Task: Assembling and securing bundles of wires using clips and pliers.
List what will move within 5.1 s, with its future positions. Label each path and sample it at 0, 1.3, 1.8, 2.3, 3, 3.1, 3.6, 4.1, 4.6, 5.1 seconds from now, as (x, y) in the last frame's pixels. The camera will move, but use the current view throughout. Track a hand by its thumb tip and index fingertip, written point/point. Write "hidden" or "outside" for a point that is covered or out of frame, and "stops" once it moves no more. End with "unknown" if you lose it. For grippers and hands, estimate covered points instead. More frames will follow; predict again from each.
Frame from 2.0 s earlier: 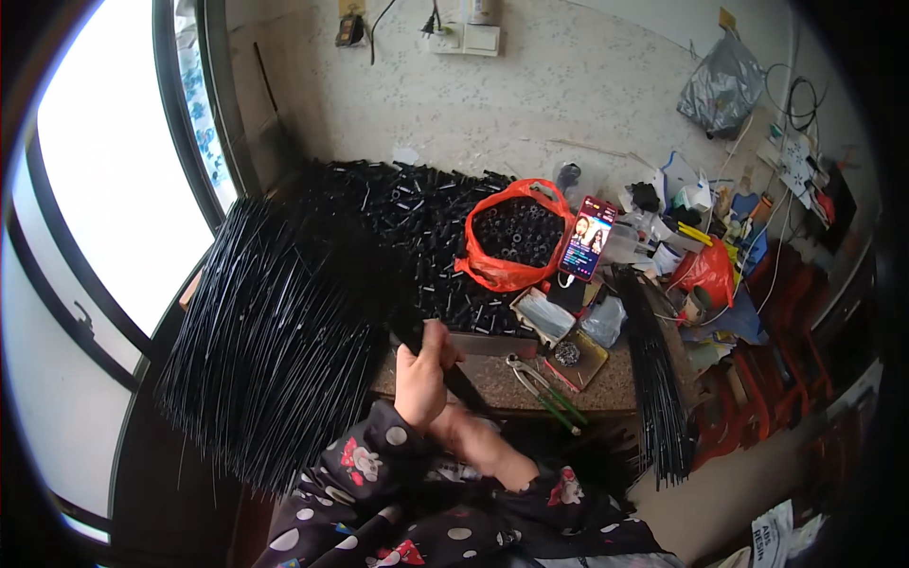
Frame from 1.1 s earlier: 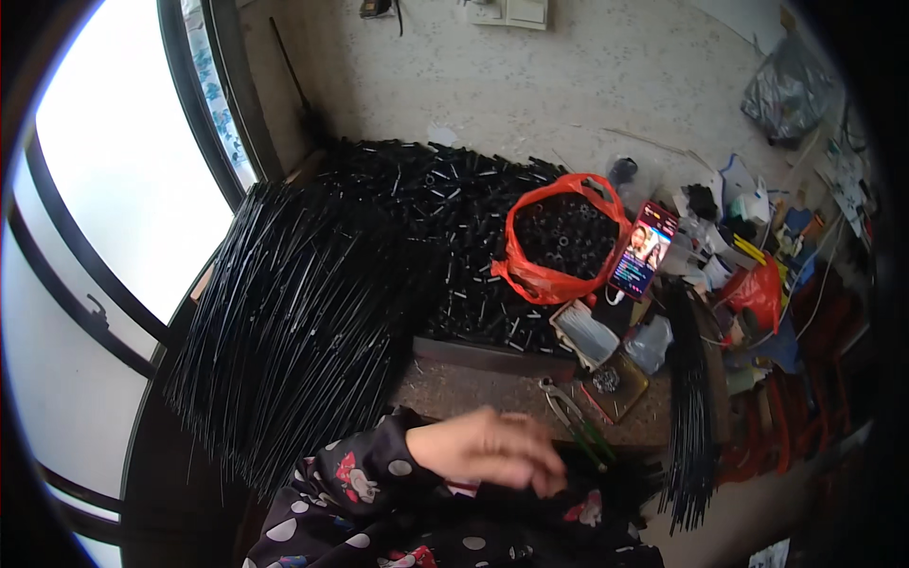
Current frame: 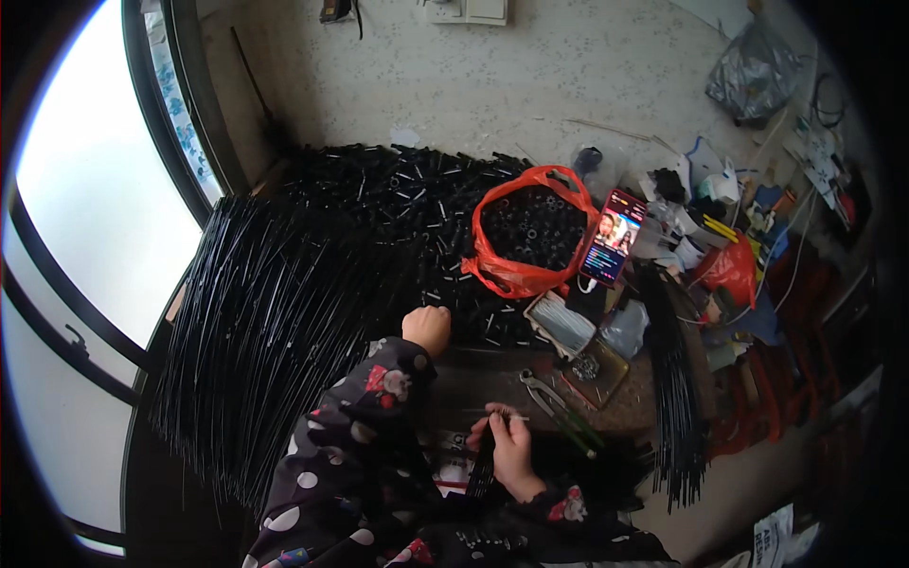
bundle of black wire ribs: (483, 463) (488, 474) (485, 479) (478, 497) (465, 509) (465, 509) (464, 505) stops
long black plastic runner sleeve: hidden (455, 394) (434, 389) (405, 397) (424, 426) (423, 426) (419, 426) (419, 427) (433, 441) (426, 435)
left hand: (447, 322)/(441, 319) (449, 402)/(442, 387) (451, 391)/(450, 385) (436, 404)/(437, 402) (452, 442)/(455, 428) (450, 442)/(454, 429) (448, 440)/(452, 427) (451, 440)/(454, 424) (463, 448)/(458, 430) (458, 445)/(458, 433)
right hand: (498, 415)/(490, 410) (500, 427)/(496, 423) (499, 428)/(494, 423) (490, 436)/(485, 433) (477, 445)/(482, 439) (475, 445)/(482, 438) (470, 446)/(477, 438) (473, 444)/(479, 437) (474, 441)/(478, 433) (470, 445)/(462, 442)

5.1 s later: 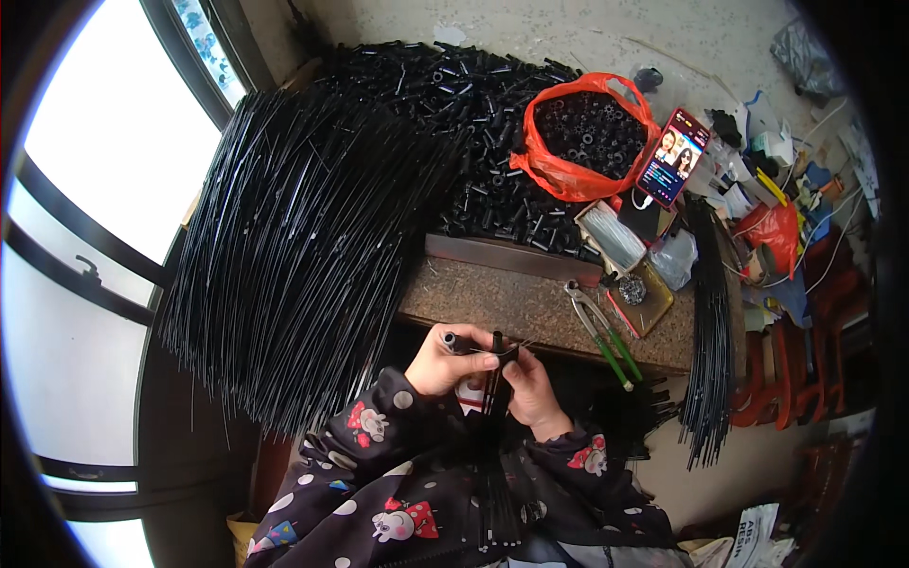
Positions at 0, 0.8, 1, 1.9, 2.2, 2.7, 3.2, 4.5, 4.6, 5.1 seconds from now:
bundle of black wire ribs: (494, 423) (490, 420) (489, 423) (491, 430) (492, 426) (487, 426) (489, 429) (519, 398) (525, 385) (481, 406)
short black plastic hub: (497, 346) (491, 350) (485, 358) (490, 356) (502, 356) (491, 360) (486, 367) hidden hidden hidden
long black plastic runner sleeve: (459, 344) (448, 350) (443, 353) (429, 302) (504, 318) (489, 323) (482, 337) (551, 342) (571, 312) (505, 360)
left hand: (495, 358)/(495, 344) (483, 367)/(489, 358) (478, 372)/(485, 362) (471, 321)/(492, 296) (506, 335)/(519, 316) (494, 344)/(499, 321) (486, 354)/(494, 343) (498, 392)/(513, 347) (513, 387)/(519, 309) (497, 400)/(502, 369)
right hand: (507, 360)/(497, 356) (502, 372)/(481, 365) (500, 371)/(480, 364) (495, 374)/(490, 371) (503, 371)/(498, 366) (499, 373)/(489, 366) (493, 380)/(485, 373) (532, 386)/(528, 367) (543, 358)/(546, 340) (498, 398)/(505, 378)

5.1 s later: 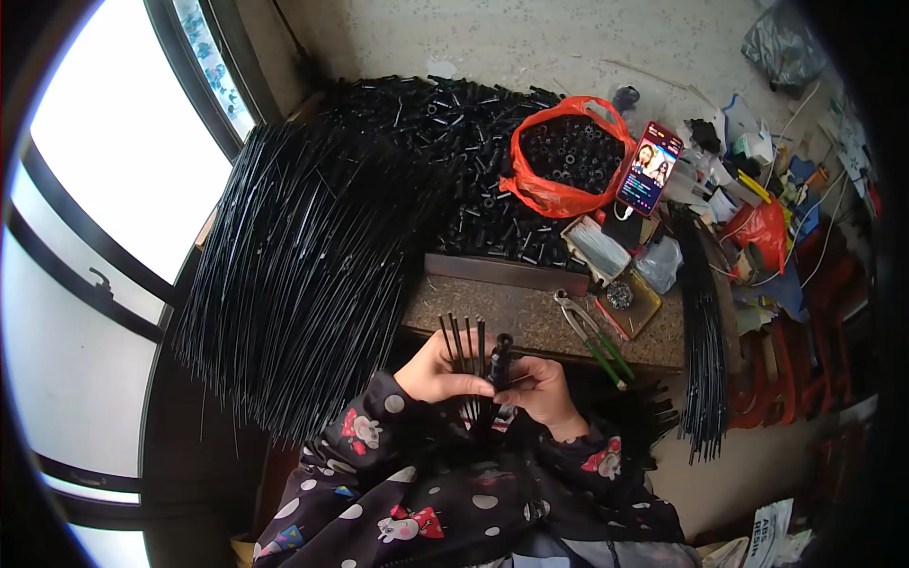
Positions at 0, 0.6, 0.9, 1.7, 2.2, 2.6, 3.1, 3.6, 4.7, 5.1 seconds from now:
bundle of black wire ribs: (480, 403) (482, 391) (478, 383) (459, 343) (427, 311) (428, 322) (397, 320) (441, 310) (434, 314) (452, 313)
green-handled pliers: (591, 338) (591, 338) (591, 338) (594, 334) (558, 366) (544, 375) (525, 380) (536, 392) (541, 371) (535, 379)
long black plastic runner sleeve: (500, 361) (488, 334) (483, 331) (466, 323) (432, 291) (438, 287) (396, 297) (459, 285) (443, 281) (459, 291)
left hand: (494, 394)/(497, 367) (501, 391)/(503, 354) (504, 376)/(500, 360) (509, 355)/(501, 346) (499, 374)/(452, 239) (484, 381)/(443, 248) (469, 370)/(459, 265) (489, 403)/(495, 274) (510, 355)/(491, 295) (500, 332)/(460, 282)
right hand: (496, 398)/(502, 379) (483, 376)/(501, 366) (487, 370)/(509, 366) (594, 377)/(605, 344) (569, 420)/(583, 414) (579, 426)/(577, 409) (547, 423)/(549, 396) (549, 439)/(541, 430) (518, 407)/(522, 392) (527, 410)/(530, 392)

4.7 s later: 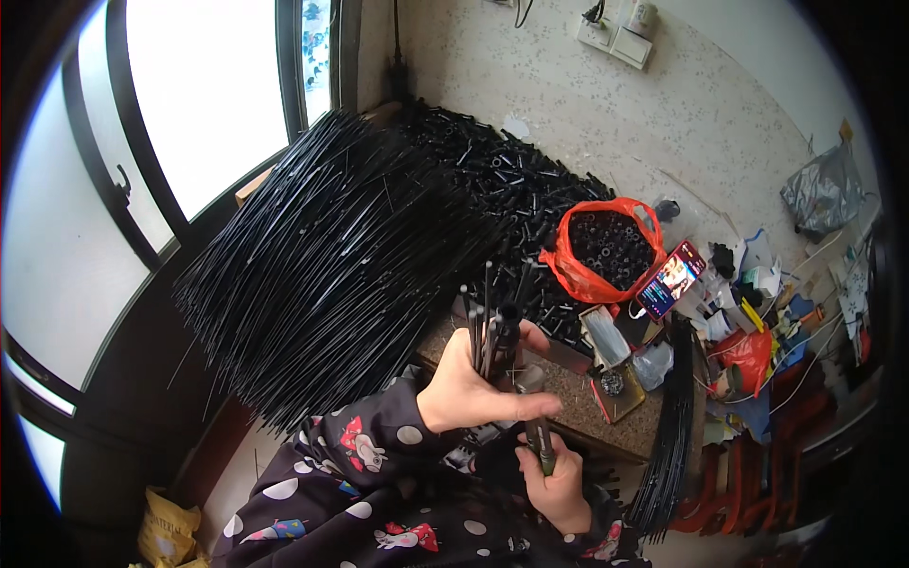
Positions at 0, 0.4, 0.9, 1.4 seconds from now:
bundle of black wire ribs: (490, 352) (500, 356) (469, 352) (456, 349)
green-handled pliers: (537, 427) (530, 433) (555, 400) (532, 421)
long black plastic runner sleeve: (507, 327) (513, 339) (481, 340) (471, 339)
left hand: (547, 404)/(544, 350) (537, 383)/(515, 332) (504, 392)/(497, 365) (486, 375)/(484, 352)
right hand: (514, 453)/(520, 441) (520, 458)/(527, 443) (577, 454)/(585, 440) (567, 473)/(573, 446)

